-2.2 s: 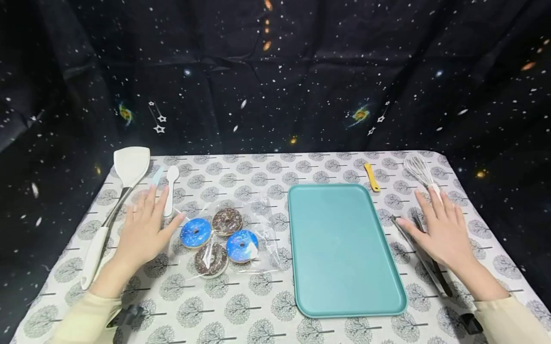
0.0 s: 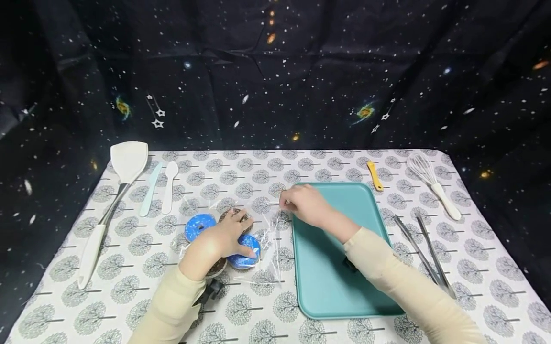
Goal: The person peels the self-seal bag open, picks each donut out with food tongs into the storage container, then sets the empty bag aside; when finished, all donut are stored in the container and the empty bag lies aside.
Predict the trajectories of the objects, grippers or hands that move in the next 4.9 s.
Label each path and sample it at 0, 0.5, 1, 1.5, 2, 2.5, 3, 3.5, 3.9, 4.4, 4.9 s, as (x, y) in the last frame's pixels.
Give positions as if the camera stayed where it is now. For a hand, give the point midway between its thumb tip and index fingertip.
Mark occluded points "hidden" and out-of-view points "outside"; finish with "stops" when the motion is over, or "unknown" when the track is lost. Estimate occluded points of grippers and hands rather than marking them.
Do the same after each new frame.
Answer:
blue frosted donut: (245, 251) (245, 251) (245, 252) (244, 251) (245, 250) (245, 249) (244, 241) stops
right hand: (279, 207) (266, 220) (279, 221) (268, 233) (275, 233) (278, 246) (292, 246) (308, 251) (317, 254) (323, 253) (364, 246)

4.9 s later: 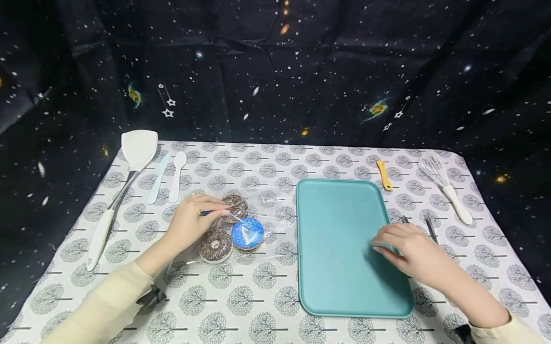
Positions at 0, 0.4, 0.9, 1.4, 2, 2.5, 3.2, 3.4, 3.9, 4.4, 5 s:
metal food tongs: (432, 258) (432, 258) (432, 258) (418, 232) (327, 225) (300, 222) (283, 227) (283, 227) (280, 228) (283, 231) (344, 231)
blue frosted donut: (247, 233) (247, 233) (247, 233) (247, 233) (247, 233) (247, 233) (247, 233) (247, 233) (245, 233) (248, 232) (305, 223)
right hand: (370, 245) (409, 243) (424, 250) (412, 230) (327, 221) (309, 218) (292, 224) (292, 224) (290, 227) (292, 229) (350, 230)

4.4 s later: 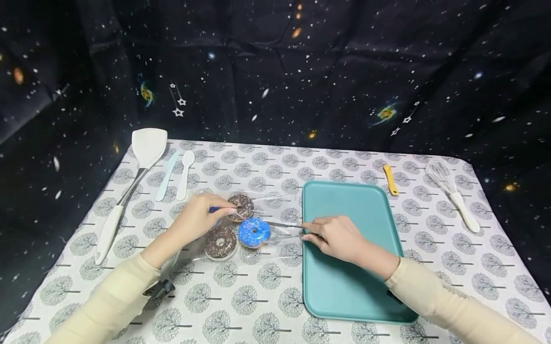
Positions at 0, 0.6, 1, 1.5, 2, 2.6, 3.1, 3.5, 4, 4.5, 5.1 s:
metal food tongs: (291, 231) (351, 233) (369, 215) (363, 212) (363, 212) (313, 228) (282, 214) (277, 211) (274, 209) stops
blue frosted donut: (255, 232) (312, 225) (334, 200) (329, 196) stops
right hand: (298, 230) (357, 233) (376, 219) (366, 215) (367, 216) (321, 225) (288, 214) (282, 212) (280, 212) (280, 210) (279, 217)

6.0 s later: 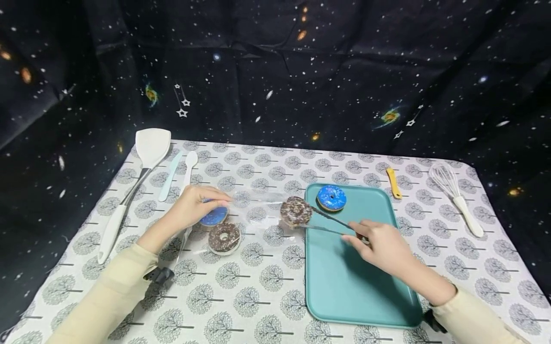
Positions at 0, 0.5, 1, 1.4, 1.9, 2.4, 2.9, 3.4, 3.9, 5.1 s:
metal food tongs: (331, 226) (388, 224) (408, 222) (406, 221) (392, 229) (338, 226) (301, 224) (271, 229) (261, 229) (288, 232)
chocolate sprinkled donut: (296, 212) (353, 204) (375, 201) stops
chocolate sprinkled donut: (224, 238) (224, 238) (224, 238) (224, 238) (224, 238) (224, 238) (224, 238) (224, 238) (224, 238) (248, 230)
right hand: (340, 229) (397, 232) (413, 228) (408, 229) (399, 232) (345, 227) (309, 224) (279, 227) (269, 227) (296, 231)

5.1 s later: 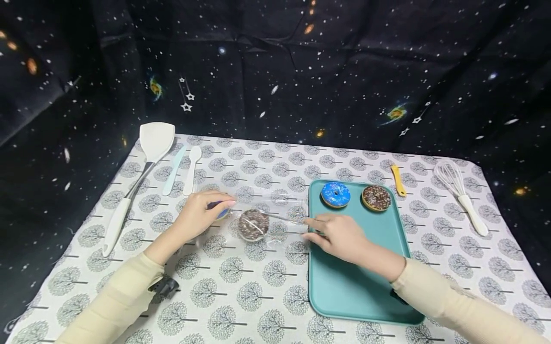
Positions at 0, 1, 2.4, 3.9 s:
metal food tongs: (292, 228) (393, 277) (364, 224) (256, 209)
chocolate sprinkled donut: (253, 226) (346, 265) (341, 277) (341, 277)
right hand: (300, 228) (401, 281) (371, 225) (262, 209)

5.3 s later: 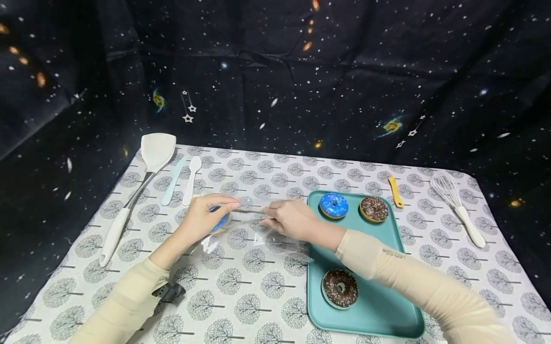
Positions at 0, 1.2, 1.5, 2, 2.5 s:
metal food tongs: (253, 217) (395, 257) (431, 277) (441, 313) (468, 293)
blue frosted donut: (219, 220) (352, 240) (387, 255) (390, 290) (389, 293)
left hand: (237, 204) (238, 221) (241, 222) (238, 220) (238, 216)
right hand: (262, 220) (404, 262) (441, 287) (444, 317) (472, 301)

